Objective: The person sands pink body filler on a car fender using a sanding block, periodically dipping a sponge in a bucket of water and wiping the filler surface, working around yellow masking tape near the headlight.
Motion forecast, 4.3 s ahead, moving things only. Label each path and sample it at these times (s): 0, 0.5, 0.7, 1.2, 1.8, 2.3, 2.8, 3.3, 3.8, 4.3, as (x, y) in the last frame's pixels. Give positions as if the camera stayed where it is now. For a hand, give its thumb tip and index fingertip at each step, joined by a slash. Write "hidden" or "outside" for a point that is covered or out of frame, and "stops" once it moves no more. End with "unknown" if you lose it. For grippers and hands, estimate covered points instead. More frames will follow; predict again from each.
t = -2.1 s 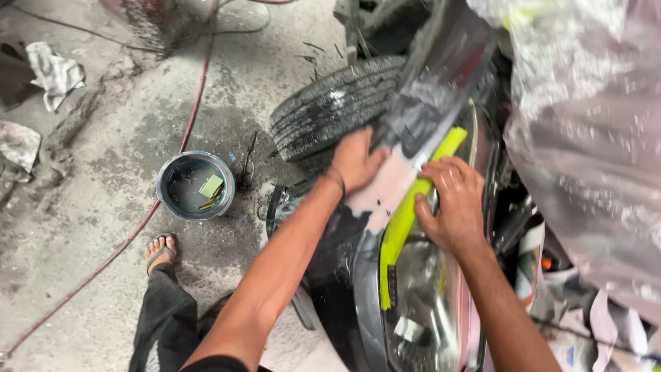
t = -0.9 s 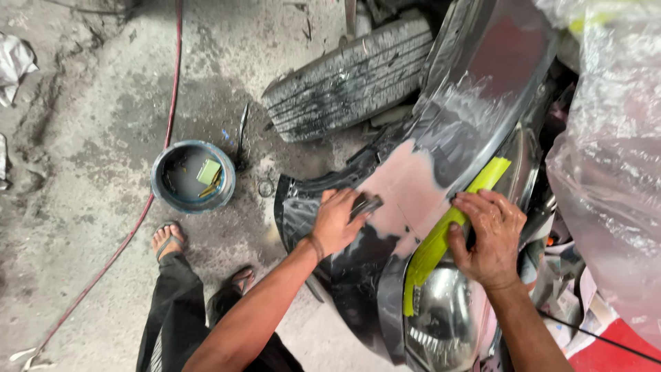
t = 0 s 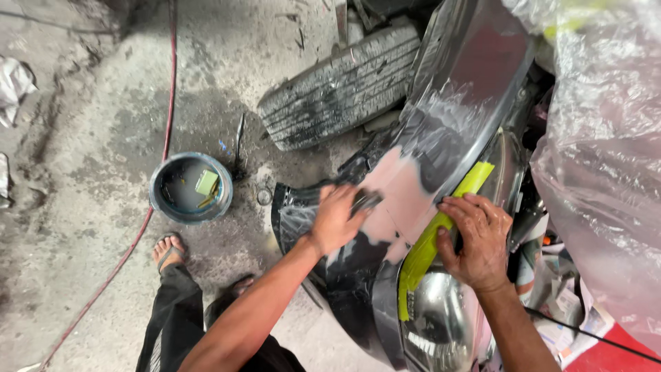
dark sanding block: (366, 199) (384, 166) (395, 152) (419, 166) (380, 231) (383, 227) (374, 239) (363, 240) (357, 225) (371, 193)
left hand: (370, 209)/(367, 189) (387, 180)/(383, 160) (405, 164)/(396, 153) (424, 179)/(415, 168) (388, 242)/(380, 223) (393, 239)/(387, 217) (385, 248)/(377, 224) (373, 239)/(366, 221) (364, 228)/(361, 207) (377, 201)/(374, 184)
right hand: (443, 228)/(444, 207) (441, 227)/(444, 204) (442, 227)/(445, 205) (454, 223)/(452, 206) (456, 220)/(460, 207) (452, 219)/(456, 209) (452, 217)/(455, 208) (451, 217)/(451, 206) stops

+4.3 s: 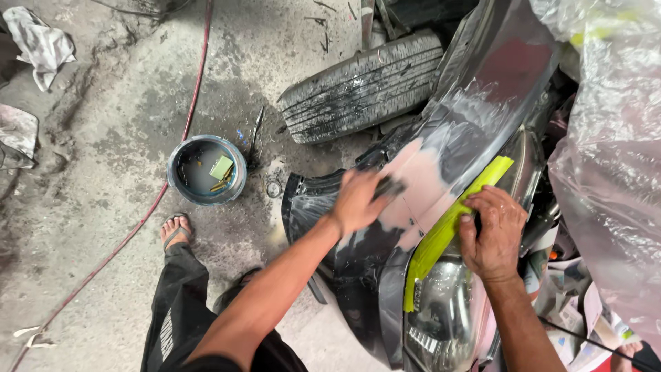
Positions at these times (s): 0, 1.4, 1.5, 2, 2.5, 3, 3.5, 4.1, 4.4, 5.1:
dark sanding block: (388, 188) (402, 161) (438, 126) (452, 129) (456, 136) (413, 149) (380, 182) (376, 205) (393, 165) (369, 198)
left hand: (394, 196)/(393, 179) (404, 172)/(396, 160) (433, 146)/(423, 136) (448, 153)/(433, 142) (452, 156)/(440, 146) (416, 168)/(406, 151) (388, 200)/(372, 193) (381, 218)/(372, 203) (395, 184)/(388, 171) (380, 200)/(377, 180)

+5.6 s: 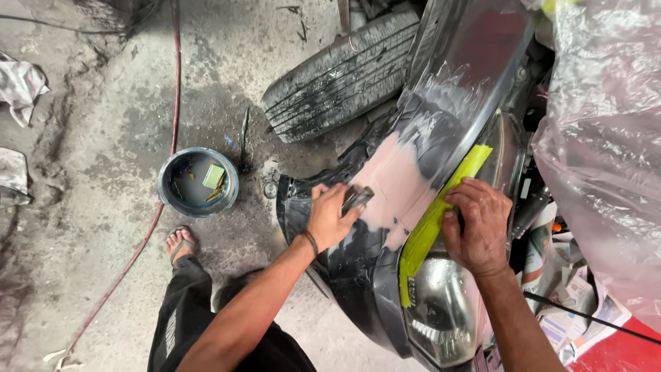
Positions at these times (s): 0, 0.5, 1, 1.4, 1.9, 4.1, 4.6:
dark sanding block: (356, 197) (369, 191) (387, 198) (386, 205) (320, 186) (290, 226) (230, 182)
left hand: (368, 199)/(363, 181) (377, 199)/(371, 176) (393, 205)/(389, 186) (396, 210)/(390, 189) (330, 201)/(330, 173) (358, 151)/(357, 172) (249, 189)/(261, 198)
right hand: (450, 209)/(450, 198) (451, 208)/(451, 195) (452, 208)/(453, 195) (452, 209)/(452, 196) (434, 185)/(445, 168) (273, 263)/(276, 241) (180, 157)/(199, 173)

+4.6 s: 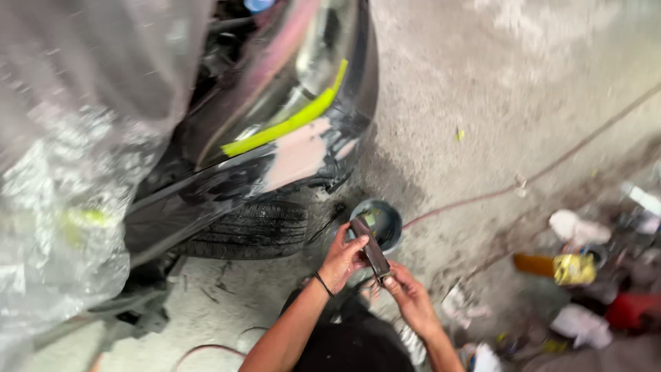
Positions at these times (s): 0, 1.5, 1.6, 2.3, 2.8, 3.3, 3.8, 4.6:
dark sanding block: (371, 247) (371, 297) (370, 297) (370, 291) (362, 280) (373, 279) (374, 219) (383, 315)
pinkish-purple wet rag: hidden hidden hidden (391, 237) (391, 237) (377, 245) (356, 220) (367, 110)
left hand: (366, 238)/(360, 221) (373, 253)/(386, 236) (370, 248)/(376, 239) (391, 236)/(397, 229) (392, 233)/(393, 231) (383, 232)/(390, 237) (352, 222)/(366, 212) (369, 142)/(371, 135)
right hand: (385, 281)/(381, 263) (371, 298)/(373, 296) (370, 298)/(372, 295) (372, 291)/(372, 289) (363, 280)/(364, 278) (379, 276)/(379, 268) (383, 215)/(369, 210) (396, 317)/(397, 308)

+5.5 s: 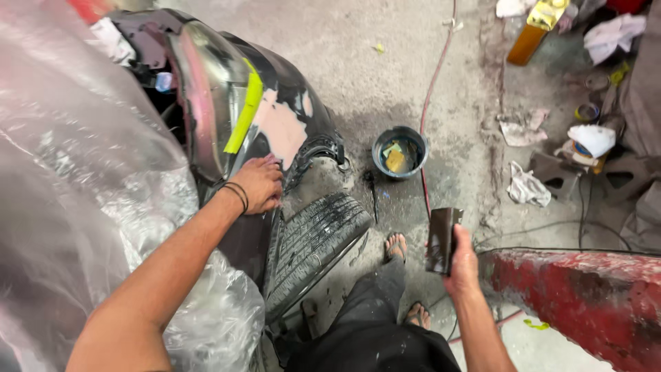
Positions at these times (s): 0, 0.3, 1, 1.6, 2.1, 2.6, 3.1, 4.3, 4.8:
dark sanding block: (443, 240) (382, 250) (288, 190) (295, 165) (300, 157) (302, 161) (302, 161) (311, 146) (308, 161)
pinkish-purple wet rag: (271, 161) (243, 153) (245, 110) (249, 110) (248, 112) stops
left hand: (276, 203)/(274, 194) (255, 194)/(255, 182) (255, 112)/(252, 107) (257, 114)/(254, 105) (258, 115)/(258, 109) (257, 116)/(256, 110) (258, 117)/(259, 110) (255, 120)/(253, 110) (255, 117)/(254, 108)
right hand: (457, 220)/(440, 220) (388, 223)/(380, 225) (278, 177)/(291, 163) (285, 153)/(292, 152) (294, 147)/(298, 147) (296, 154)/(304, 154) (295, 138)/(300, 142) (305, 134)/(308, 139) (305, 138)/(309, 142)

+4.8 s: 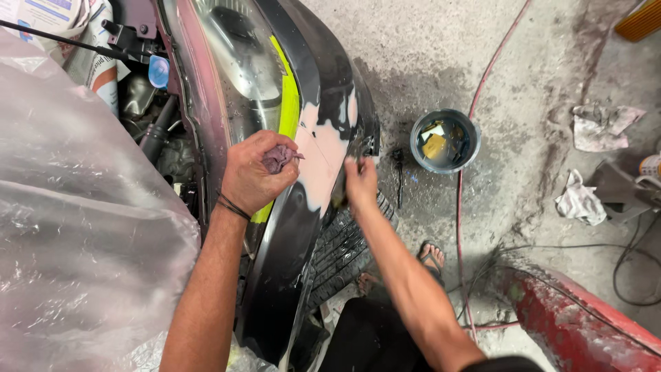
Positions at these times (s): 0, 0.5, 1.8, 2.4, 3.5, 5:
dark sanding block: (347, 181) (341, 190) (325, 227) (329, 219) (343, 175) (338, 196)
right hand: (346, 152)/(350, 153) (343, 150)/(346, 152) (322, 219)/(339, 199) (324, 211)/(335, 190) (339, 182)/(348, 168) (347, 152)/(348, 159)

